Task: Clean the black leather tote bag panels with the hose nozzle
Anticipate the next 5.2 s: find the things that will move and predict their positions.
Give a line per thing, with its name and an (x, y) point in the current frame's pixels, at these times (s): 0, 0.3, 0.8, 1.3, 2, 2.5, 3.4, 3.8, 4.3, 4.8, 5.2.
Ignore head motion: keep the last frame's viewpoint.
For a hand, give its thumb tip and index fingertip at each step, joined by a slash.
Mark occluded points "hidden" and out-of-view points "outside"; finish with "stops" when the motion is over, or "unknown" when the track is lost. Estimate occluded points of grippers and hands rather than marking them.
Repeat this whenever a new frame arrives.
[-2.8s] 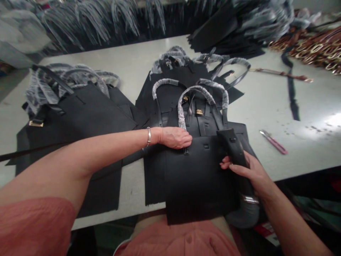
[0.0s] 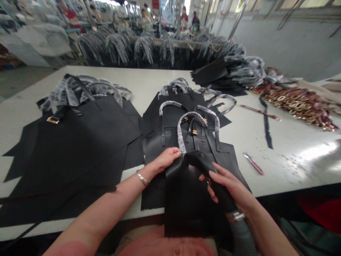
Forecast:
black hose nozzle: (209, 172) (208, 182) (192, 178) (183, 174) (187, 169) (190, 172) (195, 165) (188, 176) (189, 177) (190, 177) (187, 175)
black leather tote panel with wrapped handle: (193, 193) (193, 196) (191, 197) (188, 197) (188, 197) (186, 196) (189, 193) (191, 195) (191, 195) stops
left hand: (185, 154)/(179, 158) (185, 155)/(180, 158) (172, 168)/(170, 164) (169, 165)/(169, 164) (168, 166)/(168, 159) (170, 161)/(169, 163) (165, 162)/(165, 157) (166, 158)/(169, 160) (166, 147)/(166, 150) (168, 160)/(168, 157) (167, 158)/(168, 155)
right hand: (211, 176)/(206, 171) (208, 181)/(202, 167) (192, 187)/(187, 167) (178, 175)/(178, 157) (182, 169)/(180, 155) (192, 180)/(189, 162) (189, 168)/(191, 151) (191, 189)/(190, 166) (191, 190)/(190, 166) (191, 189)/(189, 165) (188, 183)/(183, 163)

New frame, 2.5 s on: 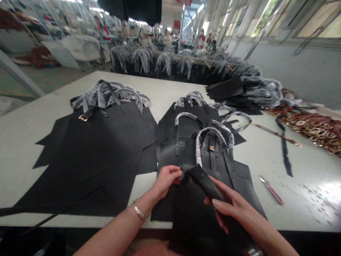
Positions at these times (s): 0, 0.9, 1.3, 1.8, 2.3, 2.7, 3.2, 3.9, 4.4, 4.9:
black hose nozzle: (209, 188) (212, 181) (204, 192) (204, 192) (205, 193) (203, 191) (202, 187) (200, 181) (221, 189) (219, 189)
black leather tote panel with wrapped handle: (202, 213) (205, 210) (206, 212) (206, 214) (208, 214) (209, 214) (206, 210) (201, 205) (207, 202) (212, 206)
left hand: (186, 173)/(183, 174) (179, 172)/(179, 167) (181, 168)/(182, 170) (181, 157)/(180, 160) (181, 170)/(181, 167) (181, 168)/(181, 165) (182, 166)/(179, 159) (181, 163)/(178, 156) (192, 156)/(193, 151) (214, 149)/(215, 153)
right hand: (213, 198)/(206, 177) (209, 184)/(208, 166) (207, 207)/(205, 181) (207, 207)/(205, 181) (206, 206)/(204, 179) (207, 200)/(199, 177) (202, 190)/(196, 172) (200, 181)/(194, 166) (219, 202)/(222, 178) (218, 206)/(225, 181)

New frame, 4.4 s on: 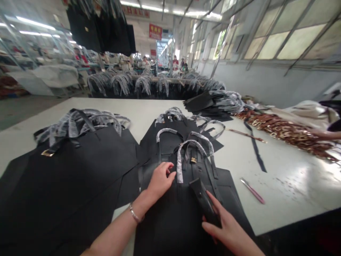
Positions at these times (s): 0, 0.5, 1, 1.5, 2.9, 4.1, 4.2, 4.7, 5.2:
black hose nozzle: (205, 203) (204, 204) (202, 202) (221, 210) (233, 225) (277, 220) (282, 226) (292, 252) outside
black leather tote panel with wrapped handle: (192, 224) (200, 226) (206, 226) (207, 229) (197, 238) (195, 233) (194, 233) (190, 244) (184, 244)
left hand: (174, 173)/(175, 168) (196, 161)/(197, 164) (191, 162)/(192, 164) (195, 182)/(189, 190) (210, 214)/(209, 208) (191, 191)/(193, 178) (186, 188)/(182, 173) (179, 192)/(167, 189) (150, 181)/(145, 177)
right hand: (204, 220)/(206, 191) (205, 225)/(209, 194) (204, 225)/(208, 194) (225, 235)/(214, 200) (233, 244)/(221, 216) (275, 217)/(263, 207) (282, 226)/(268, 213) (288, 252)/(271, 227) outside/(287, 250)

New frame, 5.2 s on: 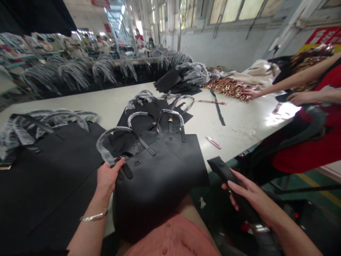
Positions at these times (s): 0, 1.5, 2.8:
black hose nozzle: (229, 180) (207, 169) (223, 179)
black leather tote panel with wrapped handle: (156, 188) (142, 179) (142, 173)
left hand: (125, 159)/(121, 158) (181, 167)/(181, 157) (193, 159)/(190, 147)
right hand: (227, 180)/(225, 168) (202, 165)/(201, 167) (221, 176)/(218, 170)

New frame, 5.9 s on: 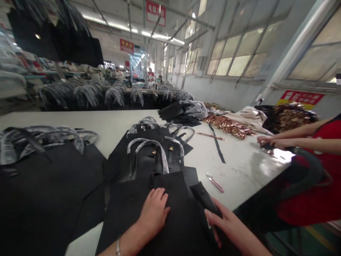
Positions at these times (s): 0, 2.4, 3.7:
black hose nozzle: (207, 204) (149, 178) (185, 196)
black leather tote panel with wrapped handle: (147, 217) (142, 225) (147, 230)
left hand: (166, 204)/(168, 194) (173, 233)/(171, 232) (161, 180)/(162, 177)
right hand: (204, 211)/(204, 196) (138, 181)/(145, 165) (183, 204)/(186, 186)

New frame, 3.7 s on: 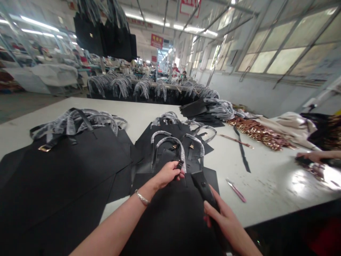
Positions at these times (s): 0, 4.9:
black leather tote panel with wrapped handle: (168, 213) (89, 153)

